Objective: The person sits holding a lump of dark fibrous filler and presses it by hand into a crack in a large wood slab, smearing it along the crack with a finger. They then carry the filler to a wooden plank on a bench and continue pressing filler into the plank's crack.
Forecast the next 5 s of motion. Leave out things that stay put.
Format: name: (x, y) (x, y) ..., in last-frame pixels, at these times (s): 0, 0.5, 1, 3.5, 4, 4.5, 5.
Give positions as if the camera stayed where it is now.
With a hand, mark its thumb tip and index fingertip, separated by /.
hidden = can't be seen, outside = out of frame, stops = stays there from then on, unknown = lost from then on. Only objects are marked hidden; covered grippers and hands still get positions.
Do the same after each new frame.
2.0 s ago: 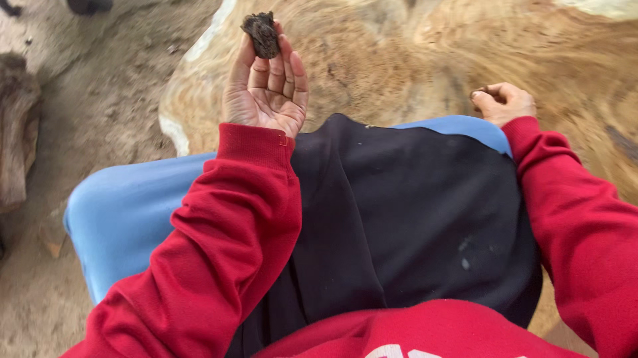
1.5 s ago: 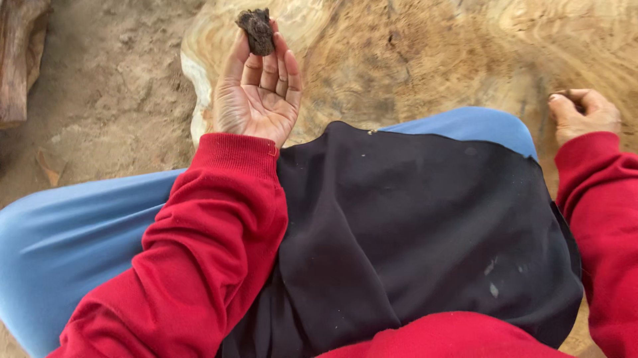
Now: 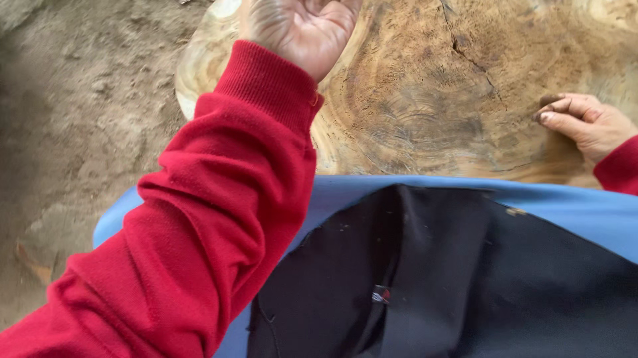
lump of dark fibrous filler: hidden hidden (486, 115) hidden (390, 38) (458, 95) (468, 96)
right hand: (523, 98)/(515, 99) (570, 171)/(567, 166) (555, 239)/(572, 232) (568, 204)/(566, 210) (576, 229)/(572, 232) (490, 122)/(499, 126) (468, 103)/(479, 106)

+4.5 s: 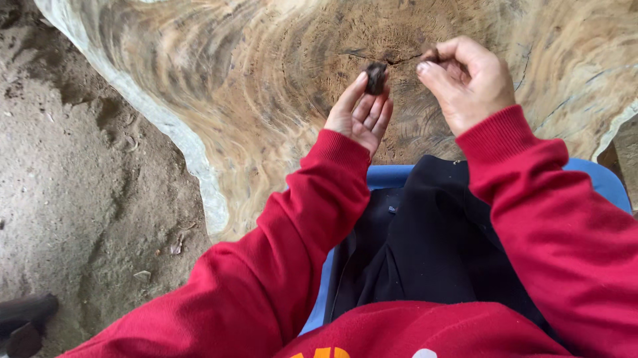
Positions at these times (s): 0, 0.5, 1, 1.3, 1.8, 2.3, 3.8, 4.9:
lump of dark fibrous filler: (376, 79) (390, 74) (399, 96) (373, 106) (360, 127) (348, 110) (335, 118) (322, 126)
left hand: (359, 78)/(366, 77) (374, 72)/(377, 78) (383, 93)/(386, 94) (360, 102)/(364, 104) (348, 122)/(354, 125) (333, 108)/(343, 109) (319, 119)/(331, 117) (307, 126)/(320, 124)
right hand: (423, 70)/(428, 66) (402, 79)/(408, 72) (414, 93)/(422, 69) (385, 103)/(388, 86) (371, 122)/(375, 112) (398, 56)/(406, 51) (395, 90)/(390, 60) (401, 85)/(380, 56)

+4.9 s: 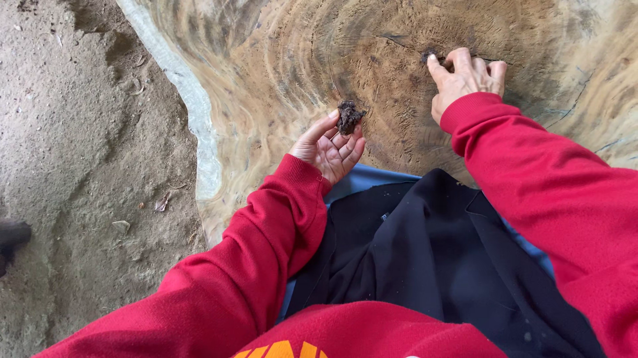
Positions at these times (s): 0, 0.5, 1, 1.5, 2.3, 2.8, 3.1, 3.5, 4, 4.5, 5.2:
right hand: (442, 91)/(427, 55) (448, 87)/(430, 51) (444, 83)/(430, 58) (444, 91)/(424, 57) (446, 93)/(429, 52) (446, 95)/(431, 57) (444, 89)/(429, 60) (448, 91)/(434, 59) (450, 102)/(439, 60) (447, 102)/(441, 58) (411, 85)/(404, 70)

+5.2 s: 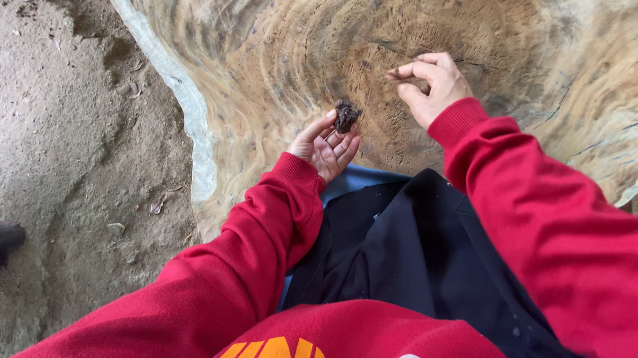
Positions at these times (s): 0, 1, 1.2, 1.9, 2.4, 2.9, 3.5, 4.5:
right hand: (402, 89)/(395, 75) (405, 94)/(409, 91) (446, 62)/(455, 59) (434, 70)/(435, 61) (440, 94)/(432, 67) (447, 100)/(439, 69) (448, 99)/(459, 52) (449, 100)/(457, 57)

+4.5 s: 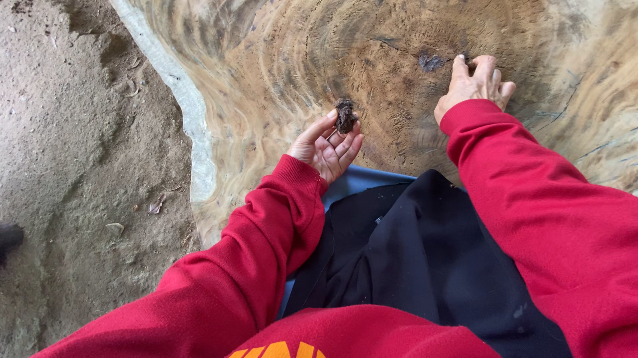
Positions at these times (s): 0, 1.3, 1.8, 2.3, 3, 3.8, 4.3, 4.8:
right hand: (452, 98)/(460, 53) (459, 96)/(462, 53) (443, 99)/(429, 55) (456, 98)/(456, 53) (457, 97)/(452, 57) (448, 104)/(452, 57) (452, 100)/(448, 60) (448, 102)/(441, 53)

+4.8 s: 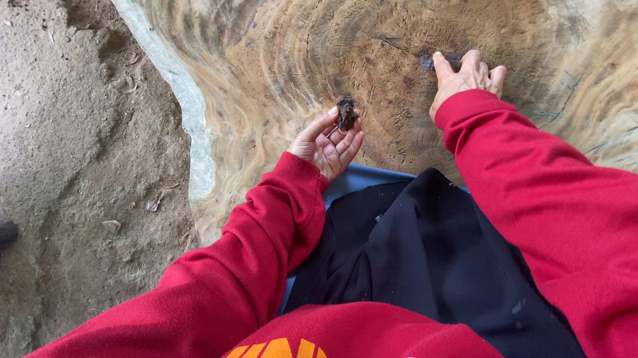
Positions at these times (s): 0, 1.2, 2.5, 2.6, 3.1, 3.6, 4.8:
right hand: (447, 102)/(440, 53) (481, 103)/(480, 60) (443, 104)/(436, 57) (443, 108)/(432, 62) (446, 101)/(434, 64) (439, 101)/(428, 60) (462, 109)/(473, 56)

